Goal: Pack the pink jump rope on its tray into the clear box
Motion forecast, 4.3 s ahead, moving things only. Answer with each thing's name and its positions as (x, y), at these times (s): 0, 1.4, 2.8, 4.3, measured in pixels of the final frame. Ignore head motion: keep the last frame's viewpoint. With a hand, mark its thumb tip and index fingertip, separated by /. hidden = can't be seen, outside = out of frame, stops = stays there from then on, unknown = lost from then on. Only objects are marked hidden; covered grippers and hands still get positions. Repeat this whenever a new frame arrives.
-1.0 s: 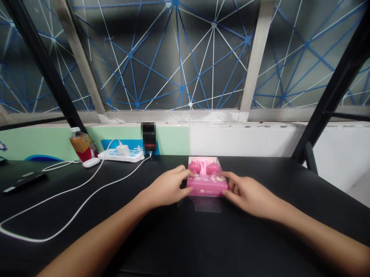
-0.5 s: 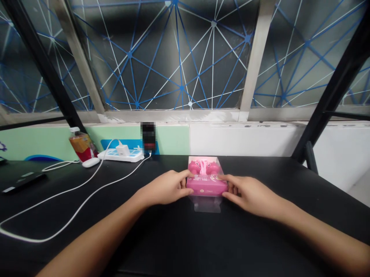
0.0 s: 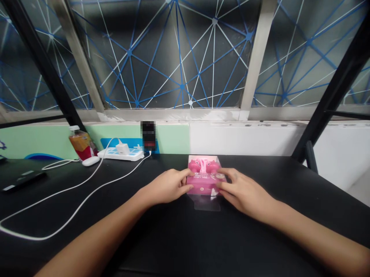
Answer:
left hand: (192, 187)/(195, 180) (197, 197)/(192, 187) (196, 193)/(195, 186) (191, 190)/(194, 182)
right hand: (225, 191)/(219, 191) (222, 194)/(214, 183) (223, 193)/(216, 193) (227, 193)/(214, 182)

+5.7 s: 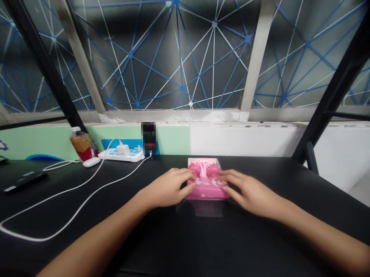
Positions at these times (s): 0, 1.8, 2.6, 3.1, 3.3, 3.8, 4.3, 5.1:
pink jump rope: (204, 172) (206, 205) stops
pink cardboard tray: (206, 183) (208, 225) (208, 231) stops
clear plastic box: (205, 178) (204, 163) stops
left hand: (195, 186)/(200, 181) (193, 171)/(194, 163) (192, 191)/(191, 187) (192, 193)/(191, 186) (194, 194)/(192, 186) (197, 195)/(194, 188) (198, 194)/(194, 189) (192, 195)/(195, 187)
right hand: (225, 189)/(216, 182) (240, 270)/(229, 265) (220, 195)/(216, 188) (220, 193)/(216, 188) (219, 192)/(215, 187) (217, 194)/(214, 186) (215, 194)/(214, 182) (220, 196)/(213, 184)

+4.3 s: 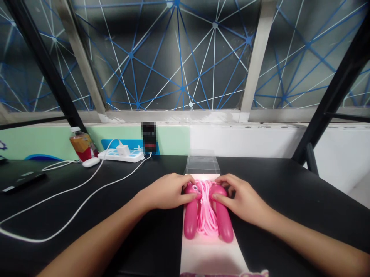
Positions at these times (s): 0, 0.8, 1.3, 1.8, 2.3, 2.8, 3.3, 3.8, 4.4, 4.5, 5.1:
pink jump rope: (206, 208) (207, 208) (205, 208) (206, 206) (206, 203) (206, 193) (207, 187) (209, 190) (206, 176) stops
pink cardboard tray: (209, 233) (209, 233) (209, 233) (209, 233) (209, 229) (209, 214) (211, 205) (210, 214) (208, 192) (206, 189) (208, 185)
clear plastic box: (203, 165) (203, 165) (203, 165) (203, 165) (203, 165) (204, 165) (208, 170) (208, 171) (207, 173) (206, 173) (207, 177)
left hand: (198, 196)/(195, 190) (192, 197)/(195, 188) (191, 199)/(195, 190) (193, 196)/(194, 188) (199, 190)/(199, 180) (188, 172)/(194, 164) (191, 183)/(200, 176) (191, 183)/(200, 175) (190, 183)/(199, 179) (189, 184)/(198, 180) (196, 203)/(200, 178)
right hand: (216, 195)/(215, 184) (221, 198)/(214, 185) (218, 195)/(212, 187) (218, 199)/(213, 191) (208, 236)/(195, 213) (211, 215)/(198, 203) (214, 203)/(202, 193) outside/(202, 253) (220, 240)/(206, 216) (224, 231)/(208, 213) (223, 194)/(218, 173)

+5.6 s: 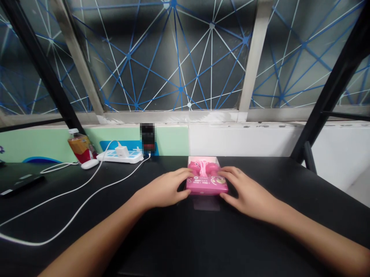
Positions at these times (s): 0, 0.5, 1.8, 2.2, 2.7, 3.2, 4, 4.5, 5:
left hand: (190, 192)/(198, 177) (188, 189)/(195, 181) (191, 187)/(194, 182) (191, 187)/(194, 183) (191, 187)/(193, 184) (194, 193)/(192, 187) (193, 192)/(193, 190) (193, 192)/(191, 192) (192, 193)/(196, 185)
right hand: (225, 194)/(217, 176) (228, 191)/(217, 177) (223, 192)/(220, 194) (221, 203)/(218, 197) (219, 201)/(221, 197) (222, 192)/(220, 190) (222, 194)/(219, 195) stops

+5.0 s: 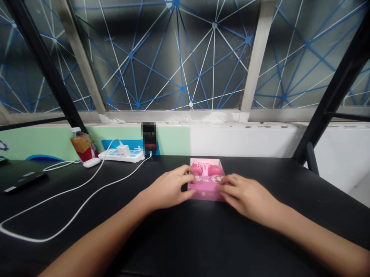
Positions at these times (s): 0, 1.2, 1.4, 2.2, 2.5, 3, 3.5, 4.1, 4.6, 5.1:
pink jump rope: (206, 172) (206, 171) (206, 172) (205, 171) (205, 171) (205, 171) (205, 179) (206, 180) (207, 198) (209, 207)
pink cardboard tray: (206, 182) (207, 182) (207, 183) (207, 183) (207, 183) (206, 183) (207, 193) (206, 198) (207, 222) (210, 230)
clear plastic box: (206, 179) (207, 179) (207, 179) (206, 179) (207, 179) (206, 178) (206, 177) (207, 175) (205, 169) (206, 165)
left hand: (194, 191)/(198, 184) (195, 189)/(197, 182) (194, 189)/(197, 182) (190, 188)/(198, 182) (193, 187)/(199, 181) (193, 186)/(198, 181) (193, 188)/(197, 183) (193, 187)/(196, 181) (193, 173)/(194, 169) (193, 170)/(195, 161)
right hand: (224, 192)/(221, 194) (225, 193)/(220, 190) (228, 194)/(219, 189) (227, 193)/(217, 183) (226, 190)/(218, 182) (225, 189)/(218, 186) (225, 213)/(212, 185) (221, 240)/(219, 240) outside outside

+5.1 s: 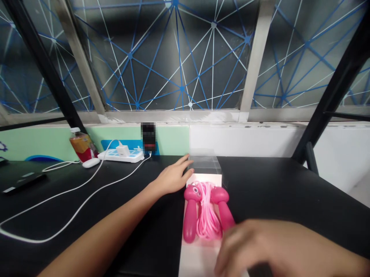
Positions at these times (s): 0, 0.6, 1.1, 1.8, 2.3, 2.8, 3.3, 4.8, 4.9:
pink jump rope: (207, 209) (205, 211) (204, 209) (204, 209) (205, 209) (205, 209) (208, 203) (207, 192) (206, 190)
pink cardboard tray: (208, 232) (207, 235) (207, 235) (207, 235) (207, 235) (207, 235) (211, 224) (211, 210) (211, 207)
left hand: (192, 171)/(194, 162) (195, 199)/(194, 192) (193, 197)/(190, 189) (190, 198)/(192, 191) (193, 198)/(192, 190) (191, 199)/(194, 191) (198, 193)/(199, 182) (191, 185)/(200, 179) (191, 186)/(200, 179)
right hand: outside (220, 202)/(210, 192) (221, 199)/(216, 192) (221, 198)/(218, 193) (222, 195)/(214, 191) (220, 196)/(214, 187) (210, 237)/(202, 211) (213, 209)/(200, 199) (213, 209)/(204, 199)

